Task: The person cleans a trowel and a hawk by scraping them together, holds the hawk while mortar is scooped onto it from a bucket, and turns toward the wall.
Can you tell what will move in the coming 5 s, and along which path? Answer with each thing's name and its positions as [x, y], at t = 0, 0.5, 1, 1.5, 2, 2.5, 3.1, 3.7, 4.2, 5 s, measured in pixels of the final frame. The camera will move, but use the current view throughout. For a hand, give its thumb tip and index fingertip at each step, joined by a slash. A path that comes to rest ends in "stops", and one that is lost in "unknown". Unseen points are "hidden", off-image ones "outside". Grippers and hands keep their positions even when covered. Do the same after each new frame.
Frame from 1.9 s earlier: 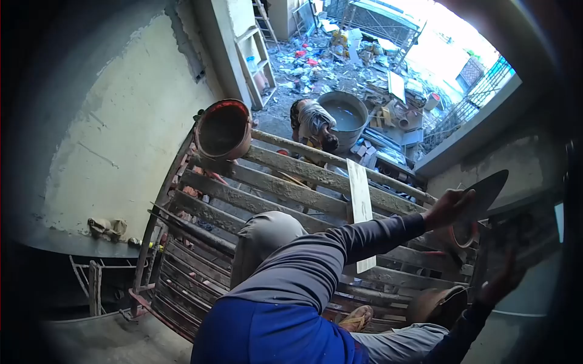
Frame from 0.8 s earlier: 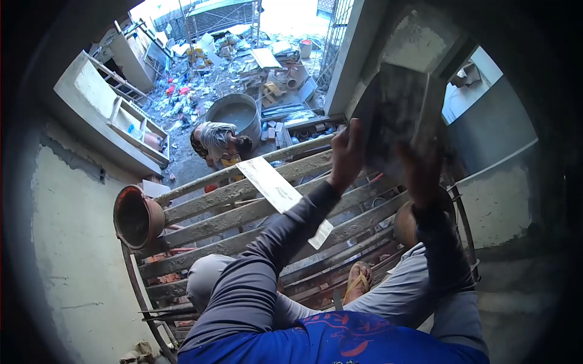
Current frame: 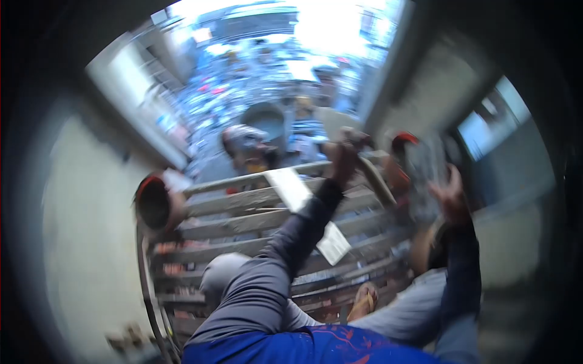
pointed trowel with wooden handle: [346, 138] [137, 113] [119, 135] [262, 52] [368, 115] [416, 126] [406, 119] [369, 122] [366, 129] [346, 145]
rectangular metal hawk (plastering float): [426, 177] [394, 207] [388, 203] [391, 181] [369, 228] [373, 200] [376, 206] [382, 203] [399, 194] [381, 207]
left hand: [346, 130]/[357, 131] [149, 101]/[146, 104] [125, 132]/[108, 137] [271, 53]/[275, 44] [380, 128]/[359, 106] [321, 81]/[312, 57] [134, 132]/[126, 136] [386, 144]/[384, 151] [384, 148]/[389, 139] [300, 121]/[344, 108]
right hand: [432, 185]/[444, 164] [409, 223]/[410, 184] [404, 220]/[402, 181] [397, 197]/[394, 165] [376, 228]/[371, 197] [395, 205]/[397, 201] [398, 207]/[400, 206] [378, 206]/[383, 205] [410, 184]/[404, 187] [382, 216]/[384, 213]

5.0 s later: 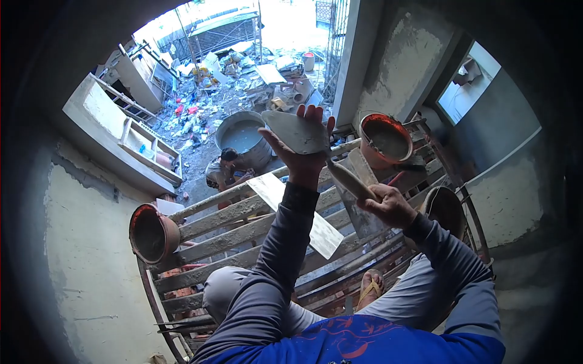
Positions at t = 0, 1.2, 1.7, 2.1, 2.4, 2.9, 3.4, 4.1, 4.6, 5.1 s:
pointed trowel with wooden handle: [310, 142] [302, 144] [303, 149] [305, 151] [305, 153] [310, 153] [313, 155] [330, 160] [326, 153] [323, 159]
rectangular metal hawk (plastering float): [359, 195] [338, 188] [340, 179] [354, 176] [358, 177] [337, 192] [343, 183] [369, 183] [367, 184] [373, 175]
left hand: [261, 129]/[301, 107] [280, 125]/[306, 110] [285, 131]/[302, 112] [287, 131]/[300, 111] [291, 132]/[303, 111] [278, 128]/[300, 109] [288, 134]/[311, 121] [307, 131]/[323, 122] [319, 134]/[323, 130] [316, 134]/[318, 132]
right hand: [361, 204]/[364, 200] [348, 198]/[355, 177] [350, 189]/[353, 171] [362, 187]/[367, 167] [363, 191]/[365, 171] [354, 202]/[353, 186] [353, 191]/[351, 172] [369, 189]/[373, 164] [374, 189]/[382, 166] [377, 183]/[387, 161]

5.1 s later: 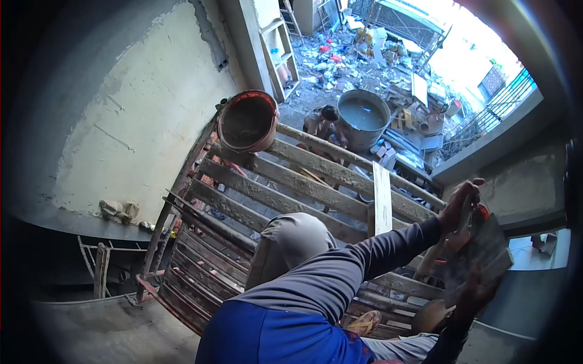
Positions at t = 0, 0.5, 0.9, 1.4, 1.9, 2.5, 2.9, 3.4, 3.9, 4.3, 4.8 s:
pointed trowel with wooden handle: [463, 215] [464, 220] [460, 215] [463, 218] [464, 221] [469, 213] [462, 211] [460, 214] [459, 205] [452, 203] [465, 210]
rectangular metal hawk (plastering float): [477, 258] [466, 263] [475, 257] [468, 262] [461, 261] [461, 257] [475, 259] [465, 261] [468, 268] [439, 282] [433, 281]
left hand: [475, 194]/[477, 195] [473, 196]/[479, 198] [471, 188]/[475, 191] [473, 199]/[477, 199] [477, 197]/[484, 191] [475, 199]/[477, 202] [472, 193]/[480, 183] [474, 193]/[481, 181] [457, 172]/[478, 176] [449, 166]/[468, 172] [467, 174]/[481, 187]
right hand: [477, 267]/[490, 258] [467, 262]/[480, 256] [468, 264]/[484, 255] [467, 263]/[481, 255] [463, 263]/[478, 255] [461, 262]/[474, 254] [465, 264]/[481, 255] [468, 257]/[482, 247] [471, 266]/[494, 250] [458, 256]/[445, 257] [430, 265]/[435, 266]

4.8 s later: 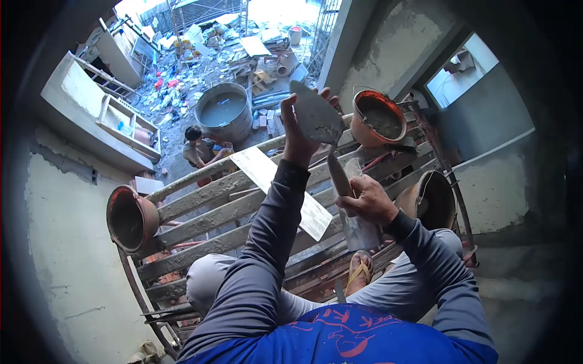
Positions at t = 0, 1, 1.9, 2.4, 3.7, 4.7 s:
pointed trowel with wooden handle: [323, 126] [368, 118] [401, 123] [350, 126] [329, 144] [331, 146]
rectangular metal hawk (plastering float): [358, 207] [399, 162] [398, 153] [362, 189] [379, 170] [375, 167]
left hand: [292, 95]/[322, 90] [356, 116]/[363, 133] [353, 129]/[343, 160] [290, 101]/[314, 100] [298, 95]/[310, 112] [306, 96]/[316, 112]
right hand: [338, 201]/[348, 193] [407, 128]/[400, 143] [432, 129]/[424, 126] [384, 162]/[383, 149] [383, 158]/[383, 149] [381, 158]/[385, 141]

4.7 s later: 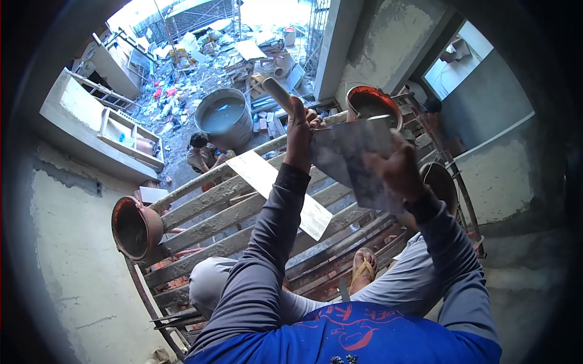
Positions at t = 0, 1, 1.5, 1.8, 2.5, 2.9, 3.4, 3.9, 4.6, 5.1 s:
pointed trowel with wooden handle: [321, 146] [325, 151] [325, 148] [327, 148] [325, 148] [314, 138] [316, 140] [313, 142] [315, 139] [313, 126]
rectangular metal hawk (plastering float): [364, 164] [358, 168] [390, 153] [386, 156] [389, 153] [398, 149] [363, 160] [361, 163] [386, 137] [399, 160]
left hand: [291, 97]/[303, 113] [304, 96]/[311, 113] [291, 93]/[304, 110] [295, 93]/[306, 112] [287, 91]/[301, 108] [268, 97]/[283, 109] [277, 102]/[286, 114] [280, 105]/[285, 118] [278, 99]/[288, 109] [260, 98]/[279, 103]
right hand: [369, 154]/[373, 136] [366, 157]/[369, 138] [384, 146]/[386, 126] [375, 149]/[378, 128] [373, 152]/[376, 133] [399, 139]/[404, 128] [361, 165]/[357, 158] [356, 166]/[353, 162] [389, 144]/[393, 117] [394, 145]/[405, 113]

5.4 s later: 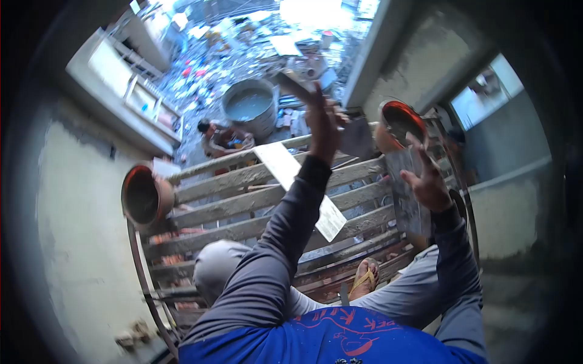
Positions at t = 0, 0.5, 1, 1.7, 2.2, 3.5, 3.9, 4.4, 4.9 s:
pointed trowel with wooden handle: [344, 129] [402, 153] [453, 129] [414, 103] [348, 90] [382, 95] [372, 102] [387, 93] [366, 97]
rectangular metal hawk (plastering float): [409, 191] [404, 205] [435, 179] [420, 177] [435, 133] [403, 134] [389, 137] [407, 132] [394, 128]
left hand: [314, 87]/[326, 98] [420, 175]/[423, 151] [414, 157]/[409, 149] [407, 132]/[404, 132] [350, 103]/[365, 115] [367, 115]/[373, 140] [384, 142]/[363, 139] [381, 141]/[376, 133] [370, 140]/[367, 140]
right hand: [406, 172]/[413, 139] [431, 142]/[413, 141] [464, 130]/[454, 133] [441, 135]/[432, 137] [455, 128]/[456, 117] [409, 149]/[415, 136] [392, 155]/[398, 137] [410, 148]/[419, 134] [399, 147]/[407, 133]

